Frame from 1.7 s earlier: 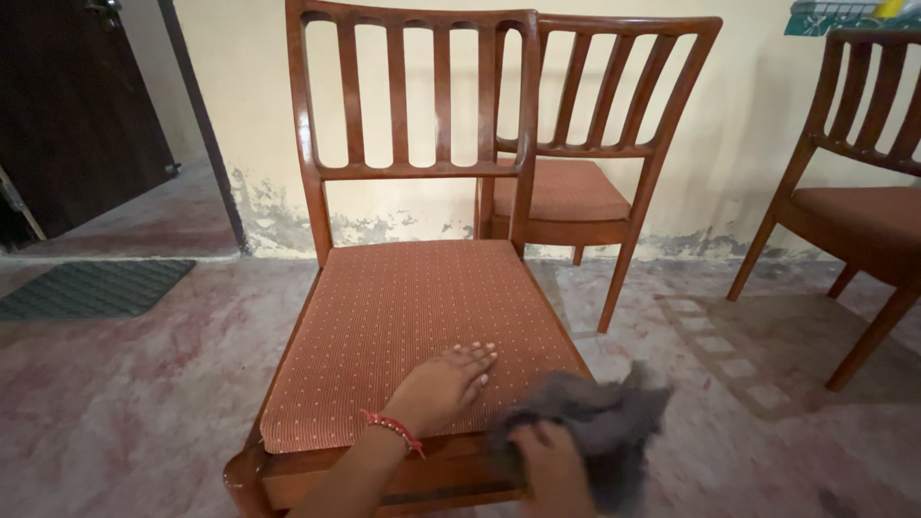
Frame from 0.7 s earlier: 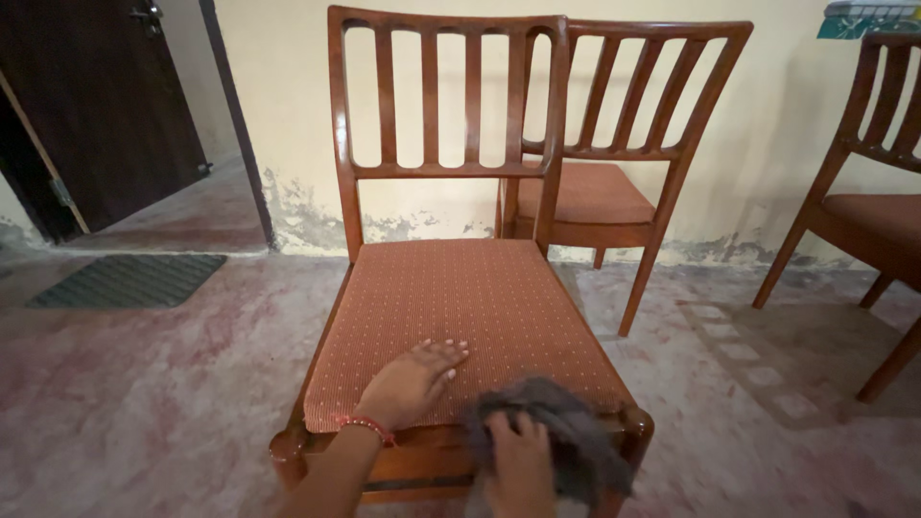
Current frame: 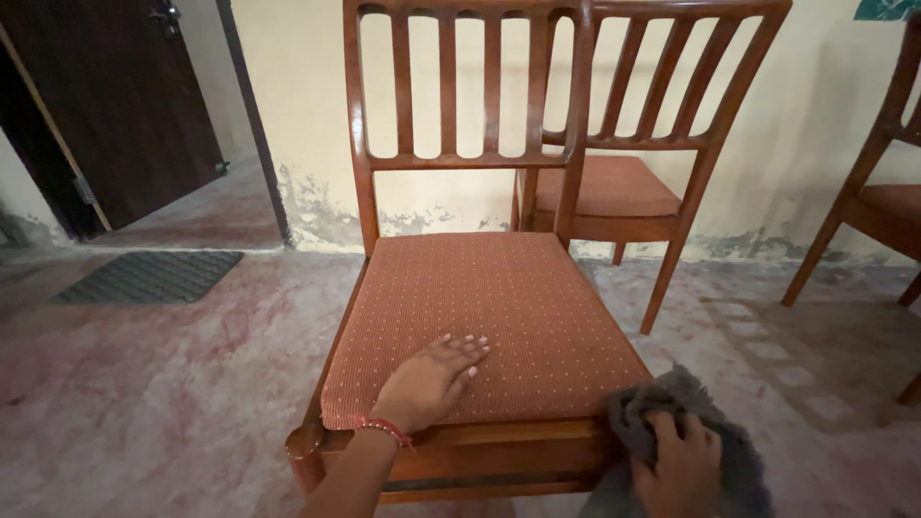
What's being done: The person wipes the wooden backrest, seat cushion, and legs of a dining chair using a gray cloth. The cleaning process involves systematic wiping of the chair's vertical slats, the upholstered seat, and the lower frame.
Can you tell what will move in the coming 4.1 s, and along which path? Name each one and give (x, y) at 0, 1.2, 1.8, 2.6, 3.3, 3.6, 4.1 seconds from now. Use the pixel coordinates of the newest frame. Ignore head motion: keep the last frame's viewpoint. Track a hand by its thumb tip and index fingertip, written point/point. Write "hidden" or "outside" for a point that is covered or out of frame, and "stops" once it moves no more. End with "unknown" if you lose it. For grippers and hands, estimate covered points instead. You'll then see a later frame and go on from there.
gray cloth: (684, 435) (676, 499) (656, 516) (502, 511) outside (533, 507) (425, 507)
left hand: (472, 370)/(485, 346) (436, 451)/(447, 409) (372, 493)/(383, 453) (355, 487)/(359, 447) (350, 489)/(358, 448) (342, 488)/(355, 447) (326, 489)/(350, 450)
right hand: (637, 453)/(647, 412) (642, 498)/(669, 473) (607, 514)/(643, 480) outside/(467, 486) outside/(614, 484) outside/(488, 473) outside/(368, 484)

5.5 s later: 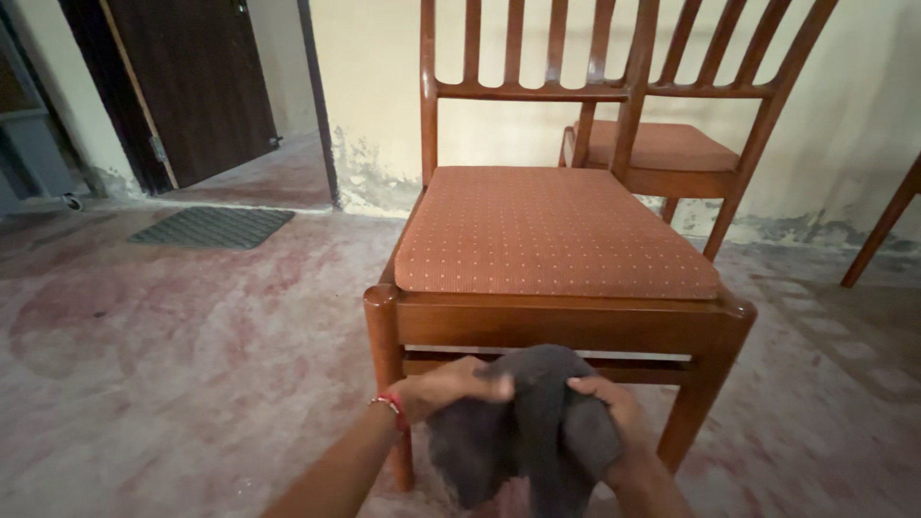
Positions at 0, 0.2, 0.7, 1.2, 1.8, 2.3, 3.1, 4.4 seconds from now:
gray cloth: (527, 424) (543, 422) (508, 411) (555, 407) (636, 399) (664, 389) (656, 385) (645, 381)
left hand: (505, 370)/(523, 371) (517, 381)/(527, 379) (522, 364)/(527, 367) (599, 433)/(566, 396) (690, 439)/(659, 389) (716, 424)/(692, 391) (699, 406)/(686, 389) (685, 397)/(682, 393)
right hand: (580, 381)/(548, 382) (586, 380)/(561, 384) (618, 398)/(615, 392) (675, 411)/(674, 403) (743, 417)/(732, 350) (740, 413)/(735, 349) (740, 411)/(735, 347) (748, 420)/(734, 350)

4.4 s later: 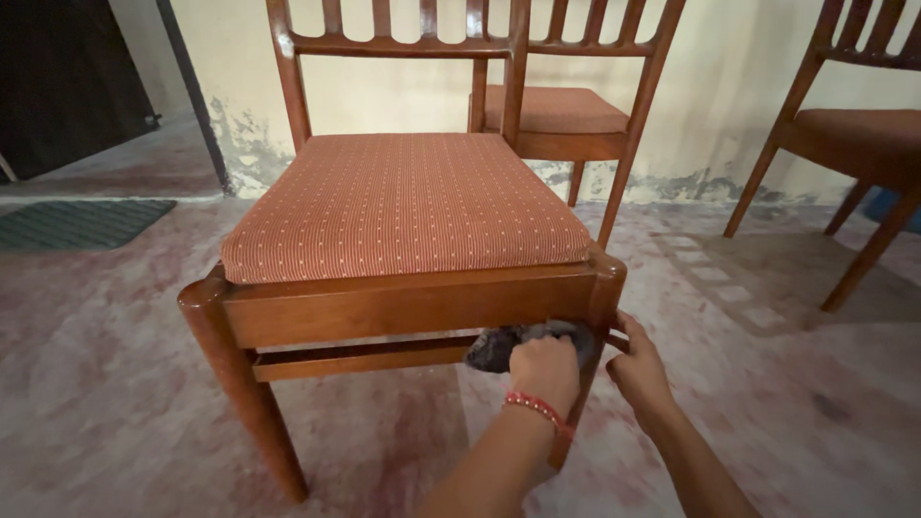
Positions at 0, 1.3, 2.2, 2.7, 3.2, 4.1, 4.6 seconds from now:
gray cloth: (527, 348) (375, 368) (293, 381) (301, 375) (413, 370) (277, 374) (282, 375)
left hand: (563, 360)/(562, 356) (397, 374)/(401, 364) (325, 384)/(327, 380) (347, 383)/(347, 385) (438, 382)/(438, 376) (318, 372)/(317, 378) (326, 379)/(324, 382)
right hand: (618, 375)/(606, 308) (554, 377)/(540, 335) (520, 380)/(500, 342) (506, 379)/(484, 341) (520, 382)/(501, 341) (541, 385)/(522, 346) (534, 372)/(517, 334)

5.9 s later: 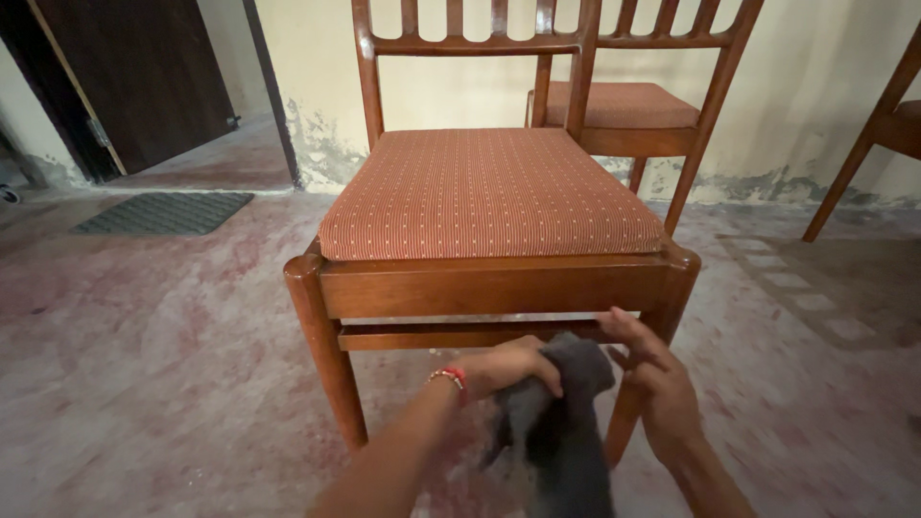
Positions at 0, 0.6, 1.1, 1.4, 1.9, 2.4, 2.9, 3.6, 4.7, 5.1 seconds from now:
gray cloth: (558, 417) (581, 417) (634, 367) (593, 372) (561, 370) (505, 376) (398, 363) (391, 359) (390, 370) (386, 360)
left hand: (557, 386)/(562, 382) (509, 358)/(516, 339) (413, 326)/(427, 291) (380, 319)/(389, 290) (338, 299)/(317, 264) (314, 297)/(285, 257) stops
right hand: (631, 374)/(615, 314) (632, 381)/(610, 378) (610, 344)/(624, 341) (542, 340)/(563, 341) (543, 343)/(569, 344) (463, 343)/(490, 342) (342, 351)/(362, 337) (336, 354)/(351, 335) (337, 372)/(360, 341) (315, 371)/(348, 355)

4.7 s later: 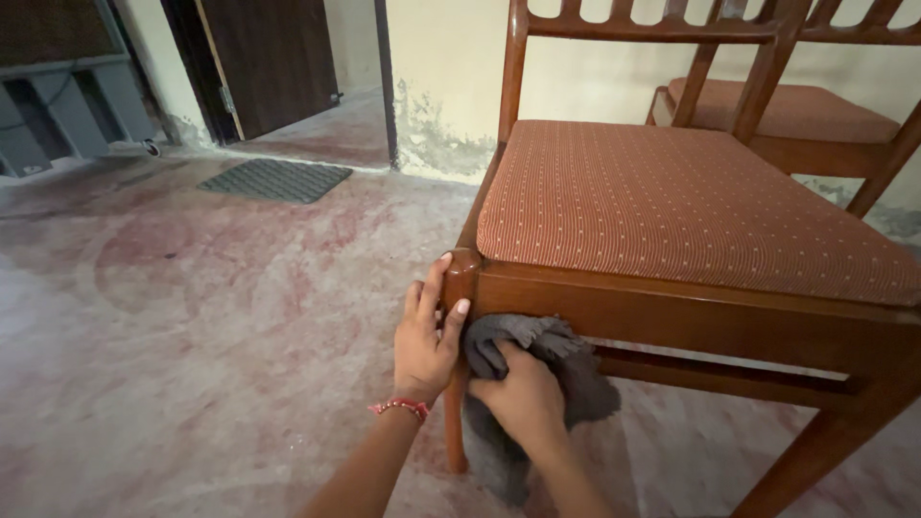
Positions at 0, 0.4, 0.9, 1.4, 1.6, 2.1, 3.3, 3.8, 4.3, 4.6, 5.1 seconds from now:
gray cloth: (530, 388) (526, 376) (525, 392) (500, 405) (504, 318) (480, 404) (472, 398) (463, 448) (435, 462) (420, 443) (360, 395)
left hand: (464, 302)/(444, 256) (462, 300)/(441, 255) (464, 303)/(444, 254) (442, 306)/(424, 254) (413, 292)/(434, 282) (400, 293)/(436, 295) (412, 331)/(437, 326) (420, 375)/(437, 380) (420, 434)/(430, 421) (426, 461)/(431, 442) (441, 359)/(412, 332)
right hand: (473, 381)/(495, 349) (450, 376)/(482, 363) (486, 380)/(483, 364) (521, 374)/(513, 352) (469, 310)/(491, 268) (461, 420)/(453, 393) (453, 432)/(446, 406) (476, 471)/(471, 438) (468, 420)/(445, 395) (435, 392)/(429, 348) (496, 251)/(488, 237)

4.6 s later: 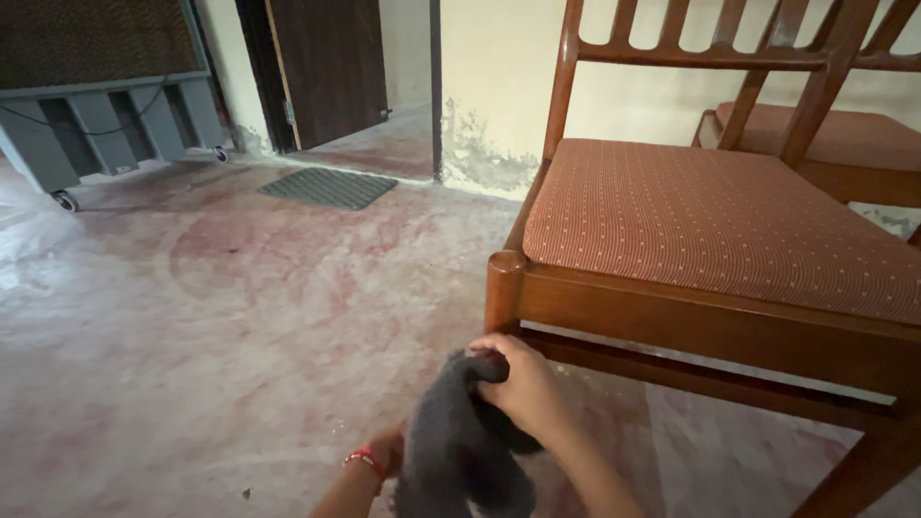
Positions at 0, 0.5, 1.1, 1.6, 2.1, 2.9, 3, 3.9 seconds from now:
gray cloth: (460, 436) (422, 374) (503, 345) (502, 341) (486, 389) (498, 351) (500, 349) (490, 400)
left hand: (464, 455)/(469, 438) (495, 349)/(471, 323) (549, 347)/(526, 324) (557, 344)/(530, 320) (539, 382)/(511, 355) (543, 364)/(511, 336) (549, 355)/(516, 327) (546, 379)/(508, 349)
right hand: (478, 388)/(476, 346) (548, 259)/(541, 245) (554, 262)/(542, 240) (557, 266)/(541, 241) (566, 270)/(538, 254) (565, 271)/(537, 258) (565, 270)/(537, 258) (569, 278)/(540, 264)

